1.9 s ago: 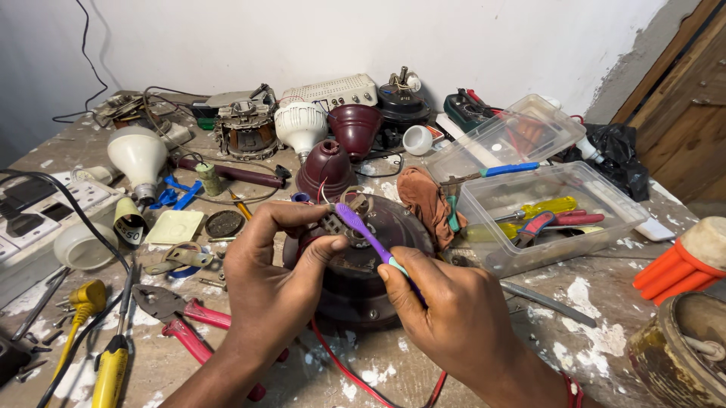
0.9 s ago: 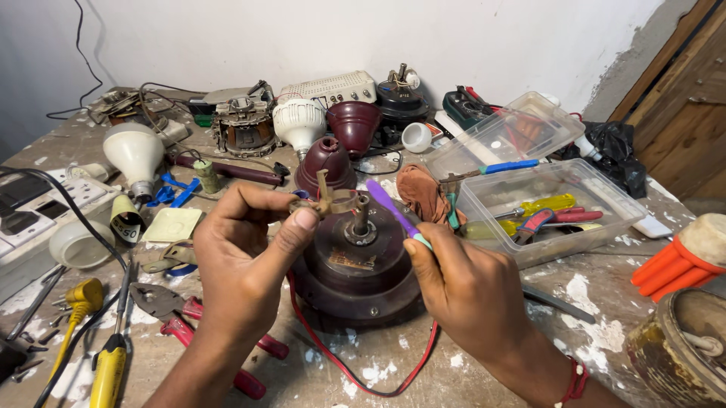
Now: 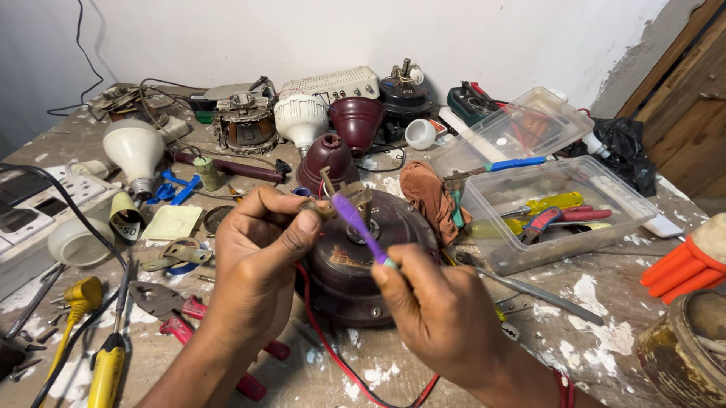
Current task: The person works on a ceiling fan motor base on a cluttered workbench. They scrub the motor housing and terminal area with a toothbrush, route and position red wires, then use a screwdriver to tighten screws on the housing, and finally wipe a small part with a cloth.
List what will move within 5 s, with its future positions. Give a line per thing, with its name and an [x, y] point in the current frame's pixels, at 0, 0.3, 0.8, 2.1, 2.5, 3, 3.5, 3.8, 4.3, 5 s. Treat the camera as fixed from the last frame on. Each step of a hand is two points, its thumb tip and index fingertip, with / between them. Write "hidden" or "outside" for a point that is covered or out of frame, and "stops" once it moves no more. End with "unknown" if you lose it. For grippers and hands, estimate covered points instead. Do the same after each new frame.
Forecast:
purple toothbrush: [371, 240] [353, 252] [365, 244] [354, 222] [335, 200] [362, 209] [355, 218] [356, 214] [373, 198] [363, 212]
small terminal block with ring bracket: [329, 205] [343, 207] [345, 207] [332, 196] [298, 178] [320, 176] [311, 171] [317, 180] [302, 163] [280, 160]
left hand: [311, 220]/[300, 211] [313, 224]/[305, 212] [324, 226]/[314, 212] [319, 215]/[301, 201] [299, 191]/[279, 179] [326, 201]/[301, 178] [305, 200]/[267, 160] [318, 206]/[291, 176] [296, 192]/[277, 163] [277, 184]/[254, 164]
right hand: [377, 269]/[384, 263] [362, 288]/[369, 277] [370, 272]/[382, 262] [368, 253]/[380, 249] [351, 231]/[353, 208] [374, 236]/[383, 203] [367, 246]/[378, 224] [367, 244]/[378, 223] [386, 234]/[396, 208] [382, 240]/[382, 219]

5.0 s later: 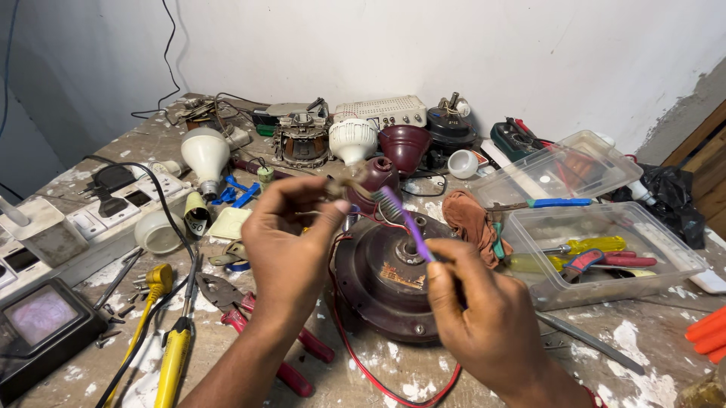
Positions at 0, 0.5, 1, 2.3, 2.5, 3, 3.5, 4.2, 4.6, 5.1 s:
purple toothbrush: [419, 239] [444, 213] [433, 225] [463, 246] [464, 247] [459, 263] [452, 269] [455, 271] [429, 304] [462, 223]
small terminal block with ring bracket: [346, 184] [314, 182] [367, 191] [421, 256] [422, 258] [421, 257] [420, 257] [406, 239] [404, 231] [383, 204]
left hand: [341, 205]/[322, 185] [311, 192]/[308, 177] [367, 218]/[357, 187] [407, 256]/[400, 250] [405, 257]/[398, 249] [407, 263]/[401, 250] [406, 265]/[404, 250] [404, 250]/[392, 236] [399, 245]/[391, 226] [380, 223]/[378, 201]
right hand: [434, 267]/[435, 247] [457, 243]/[469, 225] [449, 258]/[457, 237] [440, 274]/[432, 260] [441, 277]/[434, 265] [433, 283]/[437, 268] [429, 285]/[436, 274] [440, 272]/[464, 224] [429, 280]/[434, 238] [459, 249]/[467, 242]

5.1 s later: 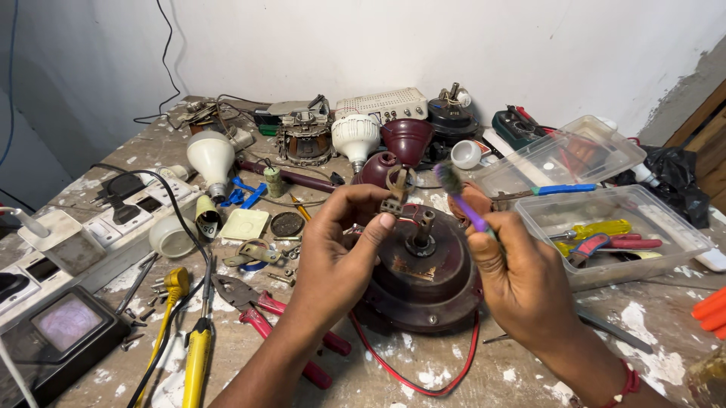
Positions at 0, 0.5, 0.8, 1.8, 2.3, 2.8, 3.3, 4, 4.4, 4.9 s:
purple toothbrush: [471, 213] [430, 235] [435, 232] [408, 227] [463, 185] [439, 206] [408, 254] [352, 281] [364, 263] [294, 296]
small terminal block with ring bracket: [394, 198] [399, 201] [398, 206] [385, 207] [370, 195] [235, 229] hidden hidden hidden hidden
left hand: [391, 217]/[388, 196] [386, 219]/[387, 205] [385, 222]/[383, 203] [377, 227]/[365, 193] [369, 211]/[353, 186] [228, 232]/[222, 224] [205, 305]/[194, 294] [196, 254]/[194, 254] [167, 268]/[157, 256] [260, 295]/[276, 307]
right hand: [470, 239]/[476, 231] [449, 248]/[455, 238] [448, 245]/[454, 240] [448, 239]/[463, 238] [506, 212]/[514, 211] [472, 231]/[481, 228] [415, 284]/[423, 265] [325, 307]/[346, 287] [348, 285]/[357, 268] [284, 327]/[291, 330]

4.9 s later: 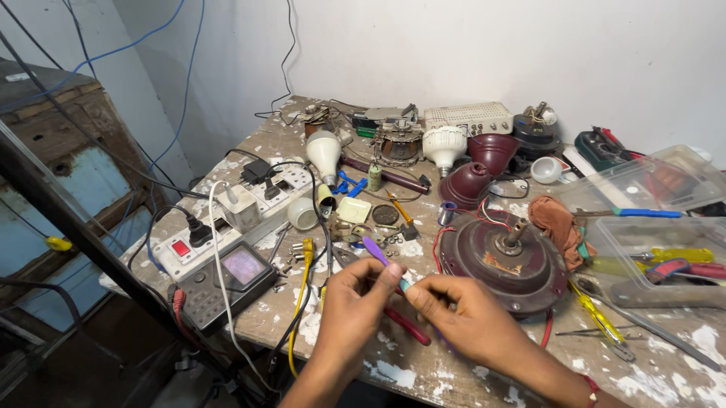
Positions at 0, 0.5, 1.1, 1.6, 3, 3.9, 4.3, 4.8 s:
purple toothbrush: [395, 275] [393, 290] [397, 303] stops
long red wire: [438, 252] [442, 274] [468, 259] [499, 255] [379, 247] [358, 243] [359, 242] [368, 242]
left hand: [396, 268]/[402, 279] [386, 267]/[370, 278] [453, 264]/[443, 270] [458, 215]/[460, 226] [348, 218]/[358, 229] [299, 218]/[312, 216] [297, 218]/[307, 216] [344, 221]/[346, 225]
right hand: [412, 294]/[410, 298] [444, 310]/[461, 313] [478, 291]/[489, 286] [527, 286]/[542, 278] [382, 225]/[381, 231] [354, 205]/[357, 208] [343, 214]/[374, 208] [495, 164]/[513, 158]

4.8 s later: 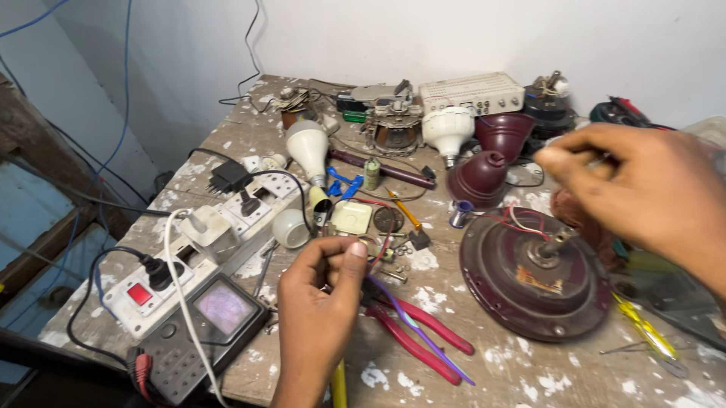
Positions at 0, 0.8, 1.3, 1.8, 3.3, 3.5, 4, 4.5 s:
large yellow screwdriver: [667, 262] [667, 262] [667, 262] [667, 262] outside outside outside [723, 277]
left hand: [359, 248]/[360, 250] [505, 242]/[478, 220] [523, 236]/[488, 238] [517, 236]/[493, 266] [641, 236]/[607, 251] [662, 240]/[633, 245] [694, 248]/[670, 238] [622, 233]/[595, 201]
right hand: [546, 163]/[563, 152] [569, 249]/[562, 224] [568, 263]/[560, 247] [601, 280]/[584, 252] outside outside outside [708, 265]/[694, 258]

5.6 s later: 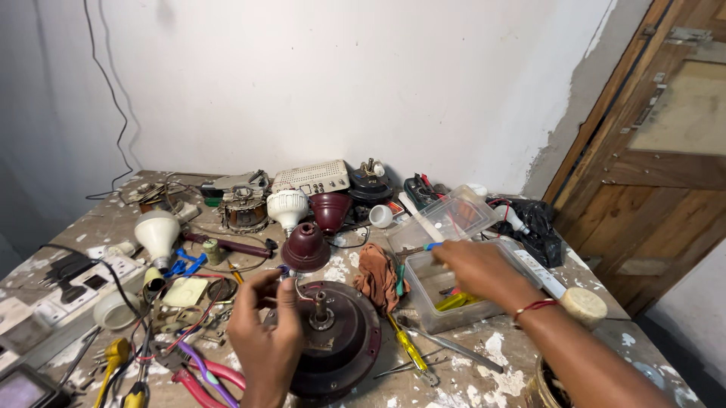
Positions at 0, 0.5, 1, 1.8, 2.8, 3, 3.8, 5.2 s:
yellow screwdriver: hidden [477, 251] [337, 348] [295, 297] [367, 295] [366, 302] [447, 317] [345, 324]
left hand: [292, 280]/[278, 273] [278, 317]/[265, 310] [315, 335]/[320, 340] [278, 277]/[289, 288] [262, 283]/[279, 298] [260, 286]/[278, 301] [309, 378]/[263, 325] [287, 375]/[265, 334]
right hand: [457, 268]/[442, 262] [482, 206]/[495, 200] [354, 261]/[359, 268] [300, 325]/[308, 286] [382, 291]/[384, 295] [361, 308]/[371, 295] [436, 314]/[436, 306] [306, 357]/[345, 329]

